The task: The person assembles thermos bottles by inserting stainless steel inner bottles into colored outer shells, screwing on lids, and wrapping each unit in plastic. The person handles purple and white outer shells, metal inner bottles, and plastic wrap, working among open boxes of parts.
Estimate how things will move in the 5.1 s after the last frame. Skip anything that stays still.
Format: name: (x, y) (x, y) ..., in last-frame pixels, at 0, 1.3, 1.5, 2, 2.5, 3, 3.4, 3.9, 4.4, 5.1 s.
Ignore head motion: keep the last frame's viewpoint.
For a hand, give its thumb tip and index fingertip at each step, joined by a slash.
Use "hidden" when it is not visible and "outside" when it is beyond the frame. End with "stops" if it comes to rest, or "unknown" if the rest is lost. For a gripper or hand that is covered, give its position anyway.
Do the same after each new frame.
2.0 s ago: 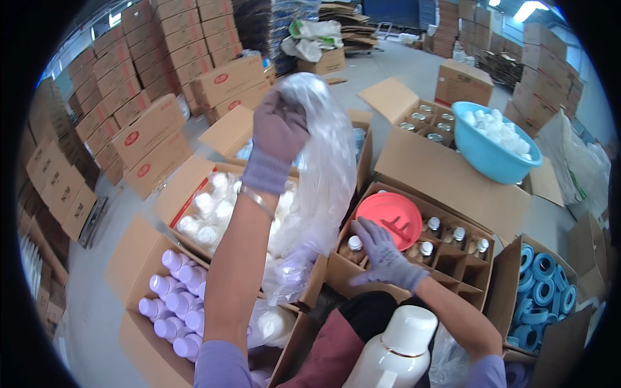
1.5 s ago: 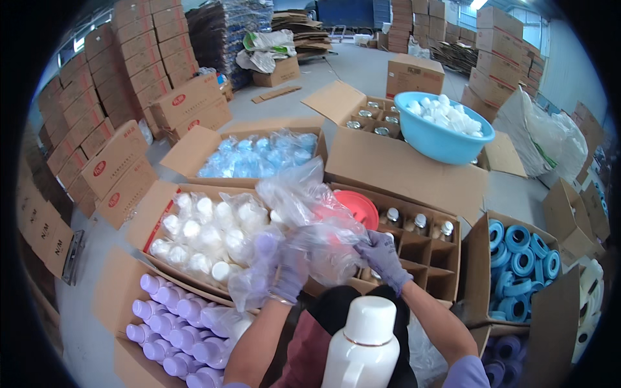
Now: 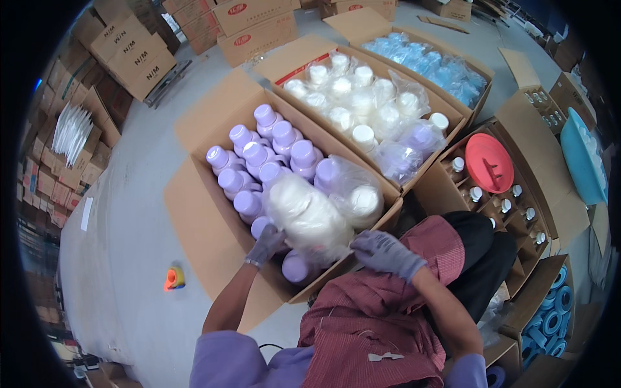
white thermos: (310, 217) (360, 236) stops
clear plastic bag: (305, 221) (371, 234) stops
purple thermos shell: hidden (529, 246) (472, 273) (464, 268) (464, 268) (464, 268) (456, 287) (451, 284) (426, 268) (473, 233)
purple cup lid: hidden (433, 177) (475, 157) (485, 168) stops
silver inner bottle: (481, 228) (481, 228) (481, 228) (475, 226) (530, 211) (509, 207) (466, 182) (496, 191) (429, 289) (488, 241)
left hand: (285, 232)/(287, 228) (455, 191)/(450, 151) (481, 166)/(474, 130) (494, 193)/(493, 174) (511, 171)/(504, 191) (517, 158)/(521, 162) (451, 118)/(461, 124) (486, 137)/(491, 131) (376, 243)/(388, 227) (420, 244)/(427, 230)
right hand: (357, 256)/(355, 248) (570, 251)/(568, 237) (514, 266)/(506, 267) (469, 231)/(476, 218) (543, 222)/(563, 209) (515, 277)/(539, 249) (434, 331)/(473, 303) (421, 327)/(468, 304) (469, 325)/(488, 270) (509, 262)/(551, 225)

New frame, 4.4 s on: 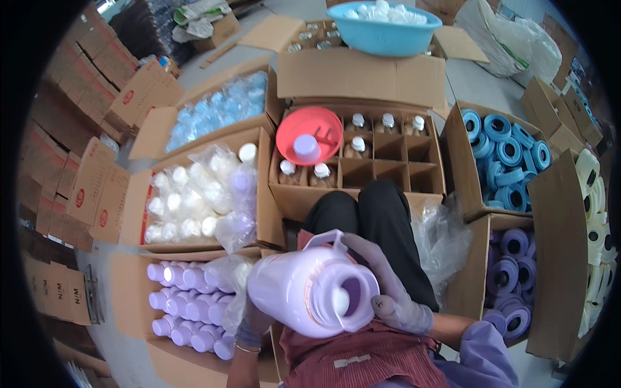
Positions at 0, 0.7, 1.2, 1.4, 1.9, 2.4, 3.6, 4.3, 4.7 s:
purple thermos shell: (306, 293) (293, 246) (313, 241) (358, 271) (378, 280) (359, 288) (352, 291) (391, 307) (381, 282)
silver inner bottle: (332, 299) (327, 223) (377, 260) (368, 258) (347, 252) (357, 260) hidden hidden hidden
purple base with black center: hidden hidden hidden hidden hidden (380, 163) (346, 242) (446, 282) (449, 251)
left hand: (277, 297)/(275, 277) (309, 262)/(303, 247) (295, 234)/(288, 220) (325, 243)/(313, 236) (345, 237)/(341, 226) (360, 169)/(385, 160) (330, 252)/(340, 219) (359, 300)/(362, 284) (354, 259)/(361, 247)
right hand: (360, 320)/(346, 249) (317, 257)/(312, 183) (356, 282)/(376, 234) (405, 296)/(405, 277) (509, 275)/(516, 270) (410, 168)/(405, 144) (358, 222)/(341, 217) (452, 270)/(442, 248) (449, 244)/(440, 211)

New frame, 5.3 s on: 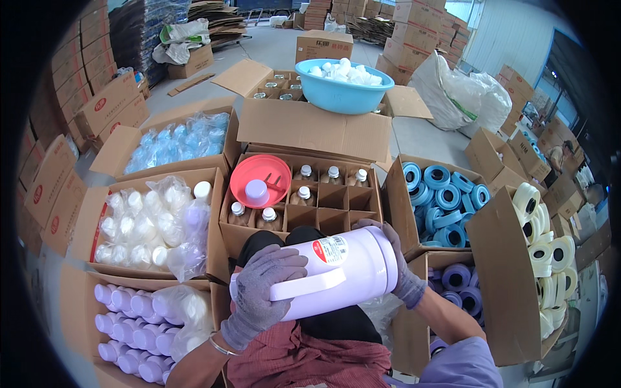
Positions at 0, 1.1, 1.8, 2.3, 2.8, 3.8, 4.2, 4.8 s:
purple thermos shell: (325, 275) (329, 302) (294, 291) (294, 298) (329, 325) (315, 324) (327, 335) (312, 331)
purple cup lid: (256, 191) (256, 191) (262, 199) (343, 212) (341, 206) stops
purple base with black center: (385, 259) (354, 252) (290, 253) (295, 257) (348, 292) (329, 287) (343, 305) (321, 302)
red pronged tool: (276, 182) (276, 182) (276, 186) (363, 217) (351, 255) (367, 218) stops
red round tray: (260, 180) (260, 180) (264, 186) (352, 211) stops
left hand: (286, 287)/(301, 271) (292, 328)/(289, 309) (267, 256)/(282, 258) (273, 248)/(287, 245) (328, 285)/(332, 273) (278, 305)/(283, 291) (306, 331)/(295, 308) (278, 324)/(279, 306)
right hand: (382, 223)/(359, 223) (354, 246)/(337, 242) (275, 192)/(274, 185) (364, 221)/(365, 211) (346, 275)/(351, 262) (359, 224)/(361, 208) (335, 322)/(311, 294) (328, 330)/(297, 298)

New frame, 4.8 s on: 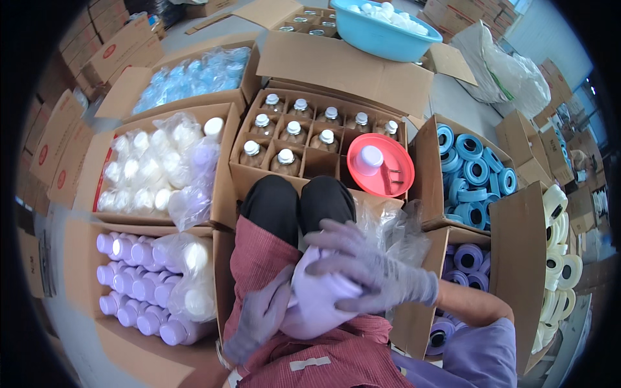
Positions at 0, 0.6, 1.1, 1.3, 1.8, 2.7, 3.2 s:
purple thermos shell: (318, 299) (230, 196) (287, 225) (326, 264) (317, 278) (309, 273) (309, 273)
purple cup lid: (369, 159) (364, 160) (349, 168) (337, 175) (326, 225) (314, 222) (314, 222)
purple base with black center: (335, 272) (166, 156) (231, 275) (313, 340) hidden hidden hidden
clear plastic bag: hidden hidden hidden hidden (164, 173) (191, 71) (255, 135)
left hand: (283, 289)/(285, 267) (197, 216)/(198, 242) (246, 204)/(257, 191) (279, 241)/(275, 206) (164, 170)/(159, 168) (146, 11)/(160, 0) (252, 169)/(255, 158)
right hand: (339, 308)/(310, 267) (361, 169)/(368, 140) (371, 136)/(339, 140) (349, 154)/(315, 147) (320, 208)/(298, 198) (239, 196)/(231, 134) (319, 157)/(325, 152)

